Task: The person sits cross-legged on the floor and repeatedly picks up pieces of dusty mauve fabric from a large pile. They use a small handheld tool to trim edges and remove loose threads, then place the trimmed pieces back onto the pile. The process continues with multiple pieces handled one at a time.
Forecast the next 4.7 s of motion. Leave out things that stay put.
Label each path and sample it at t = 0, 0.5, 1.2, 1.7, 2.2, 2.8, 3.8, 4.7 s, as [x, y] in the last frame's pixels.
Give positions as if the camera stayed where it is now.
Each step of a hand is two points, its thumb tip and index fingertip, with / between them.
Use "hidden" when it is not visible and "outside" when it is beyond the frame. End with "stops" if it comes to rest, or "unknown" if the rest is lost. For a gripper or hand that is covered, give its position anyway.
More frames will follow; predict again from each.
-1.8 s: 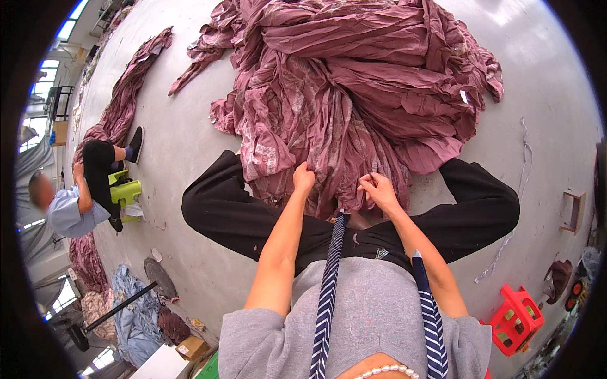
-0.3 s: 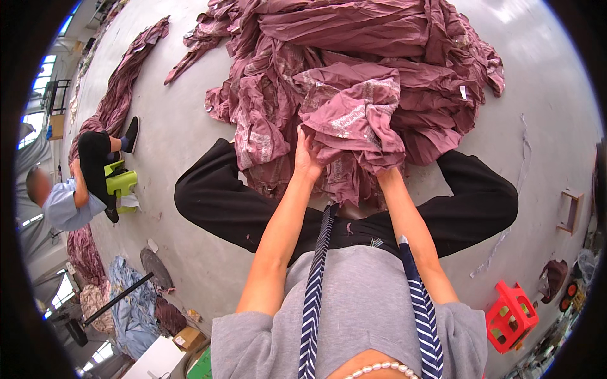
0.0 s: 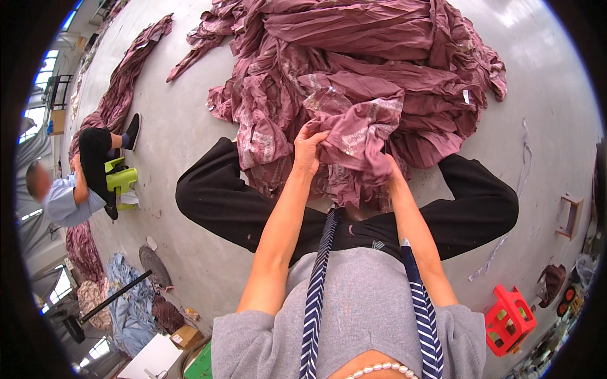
small yellow-handled scissors: [387, 152] [394, 148] [394, 147] [397, 146] [398, 144] [397, 143] [370, 173] [368, 169]
mauve patterned fabric piece: [353, 130] [359, 138] [365, 134] [367, 133] [367, 133] [367, 132] [369, 139] [368, 139]
left hand: [325, 133]/[318, 121] [333, 147]/[324, 132] [357, 170]/[352, 156] [363, 167]/[358, 157] [358, 169]/[359, 156] [355, 170]/[352, 163] [345, 165]/[342, 163] [345, 167]/[340, 163]
right hand: [374, 153]/[371, 149] [387, 145]/[387, 145] [393, 133]/[391, 135] [396, 133]/[393, 135] [396, 132]/[393, 132] [396, 130]/[394, 132] [372, 176]/[378, 172] [367, 174]/[374, 167]

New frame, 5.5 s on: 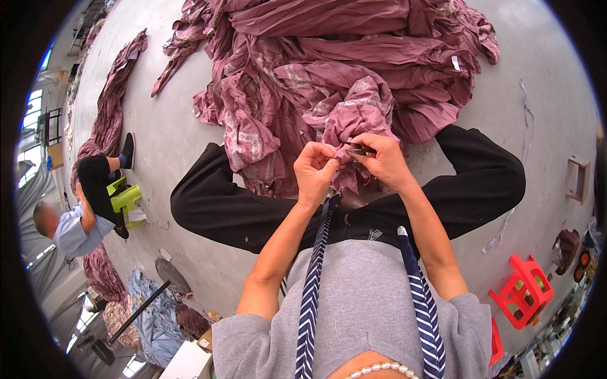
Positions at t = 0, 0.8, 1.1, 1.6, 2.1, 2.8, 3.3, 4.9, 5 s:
small yellow-handled scissors: [359, 150] [376, 143] [391, 131] [397, 119] [370, 153] [388, 139] [369, 156] hidden hidden
left hand: [337, 158]/[328, 154] [330, 153]/[322, 151] [335, 153]/[332, 145] [343, 152]/[345, 146] [330, 153]/[334, 153] [334, 147]/[345, 150] [335, 149]/[345, 151] [366, 187]/[359, 187] [364, 185]/[358, 185]
right hand: [353, 151]/[353, 145] [360, 145]/[359, 144] [373, 130]/[371, 132] [380, 117]/[378, 117] [360, 155]/[360, 149] [376, 141]/[379, 149] [368, 161]/[376, 150] [367, 154]/[362, 147] [374, 151]/[368, 143]

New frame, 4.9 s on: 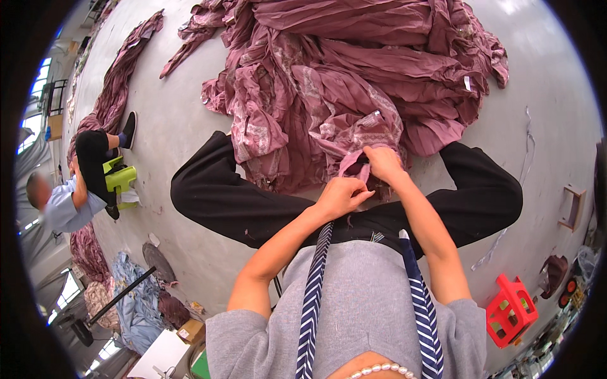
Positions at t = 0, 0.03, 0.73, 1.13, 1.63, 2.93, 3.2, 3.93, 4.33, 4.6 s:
small yellow-handled scissors: hidden hidden hidden [376, 155] [367, 148] [383, 194] [385, 155] [382, 160] [486, 118] [430, 129]
mauve patterned fabric piece: [358, 137] [359, 136] [434, 115] stops
mauve patterned fabric piece: hidden hidden [327, 145] [325, 147] [297, 131] [363, 137] [365, 122] [368, 118] [386, 105] [340, 128]
left hand: [371, 193]/[364, 192] [369, 191]/[362, 190] [332, 175]/[327, 170] [337, 168]/[330, 162] [265, 132]/[272, 122] [392, 147]/[389, 155] [339, 112]/[342, 101] [351, 154]/[341, 127] [290, 144]/[292, 140] [296, 136]/[302, 132]
right hand: [373, 160]/[369, 153] [380, 159]/[375, 150] [471, 89]/[473, 88] [374, 149]/[378, 154] [361, 141]/[358, 147] [394, 162]/[382, 161] [382, 121]/[381, 119] [395, 123]/[388, 120] [501, 104]/[496, 99] [431, 99]/[421, 97]

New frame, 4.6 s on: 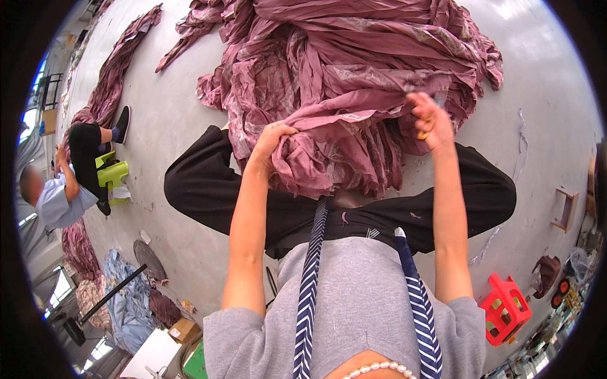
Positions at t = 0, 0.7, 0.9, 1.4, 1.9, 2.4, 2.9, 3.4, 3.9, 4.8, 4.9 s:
small yellow-handled scissors: [426, 127] [361, 143] [363, 144] [375, 127] [375, 129] [353, 116] [423, 94] [447, 116] [361, 115] [374, 121] [365, 121]
mauve patterned fabric piece: [337, 123] [323, 134] [325, 133] [324, 128] [326, 125] [329, 131] [347, 113] [348, 116] [326, 116] [336, 126] [336, 128]
left hand: [292, 130]/[298, 126] [297, 117]/[305, 116] [292, 113]/[302, 112] [291, 96]/[299, 97] [293, 99]/[286, 89] [321, 122]/[331, 101] [292, 129]/[294, 122] [264, 123]/[262, 113] [298, 109]/[296, 104] [318, 117]/[304, 116] [323, 118]/[307, 120]
right hand: [428, 97]/[418, 95] [350, 141]/[354, 128] [353, 146]/[354, 136] [365, 133]/[362, 133] [361, 138]/[358, 131] [349, 120]/[345, 88] [410, 91]/[409, 89] [438, 111]/[439, 109] [348, 116]/[354, 89] [357, 121]/[358, 118] [354, 124]/[354, 117]

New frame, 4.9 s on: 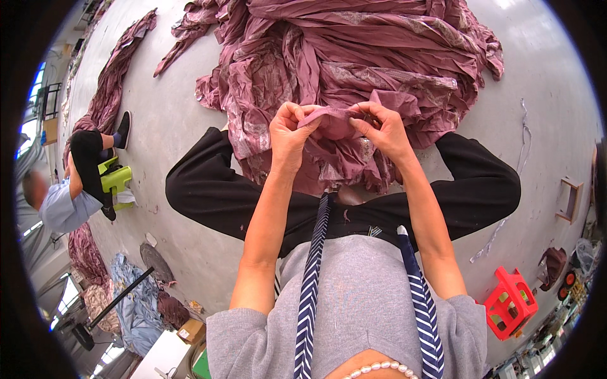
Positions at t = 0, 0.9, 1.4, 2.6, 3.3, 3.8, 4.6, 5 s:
small yellow-handled scissors: [363, 117] [385, 105] [354, 122] [375, 111] [398, 125] [348, 155] hidden hidden
mauve patterned fabric piece: [334, 125] [344, 129] [341, 135] [344, 134] [338, 123] [328, 136] [315, 139] [440, 27]
left hand: [319, 116]/[303, 118] [326, 124]/[308, 130] [332, 130]/[313, 135] [321, 112]/[331, 119] [276, 99]/[282, 98] [324, 139]/[314, 137] [307, 172]/[305, 164] [329, 170]/[331, 156]
right hand: [352, 120]/[352, 113] [368, 103]/[368, 101] [357, 126]/[360, 126] [365, 113]/[362, 119] [389, 123]/[397, 116] [345, 160]/[348, 149] [319, 166]/[317, 160] [488, 37]/[492, 28]

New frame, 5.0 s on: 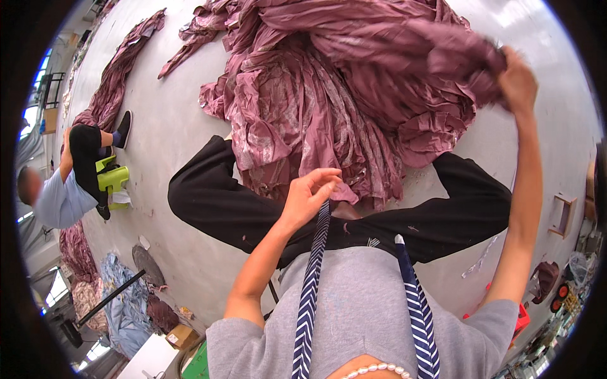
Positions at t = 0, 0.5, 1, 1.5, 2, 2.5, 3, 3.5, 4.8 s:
small yellow-handled scissors: hidden [378, 159] [338, 168] [396, 124] [554, 167] [444, 109] [434, 122] [429, 121] [450, 114]
mauve patterned fabric piece: [321, 147] [324, 159] [307, 132] [346, 125] [413, 126] [362, 123] [364, 123] [356, 128] [362, 119]
left hand: [334, 184]/[337, 171] [318, 160]/[308, 156] [282, 120]/[296, 113] [334, 158]/[312, 132] [342, 175]/[344, 167] [326, 105]/[341, 103] [322, 110]/[324, 100] [308, 155]/[286, 141] [287, 120]/[291, 117]
right hand: [495, 66]/[500, 58] [373, 152]/[375, 155] [324, 175]/[323, 169] [391, 109]/[390, 110] [532, 163]/[538, 151] [436, 90]/[437, 90] [426, 105]/[427, 109] [416, 112]/[417, 116] [438, 108]/[442, 105]

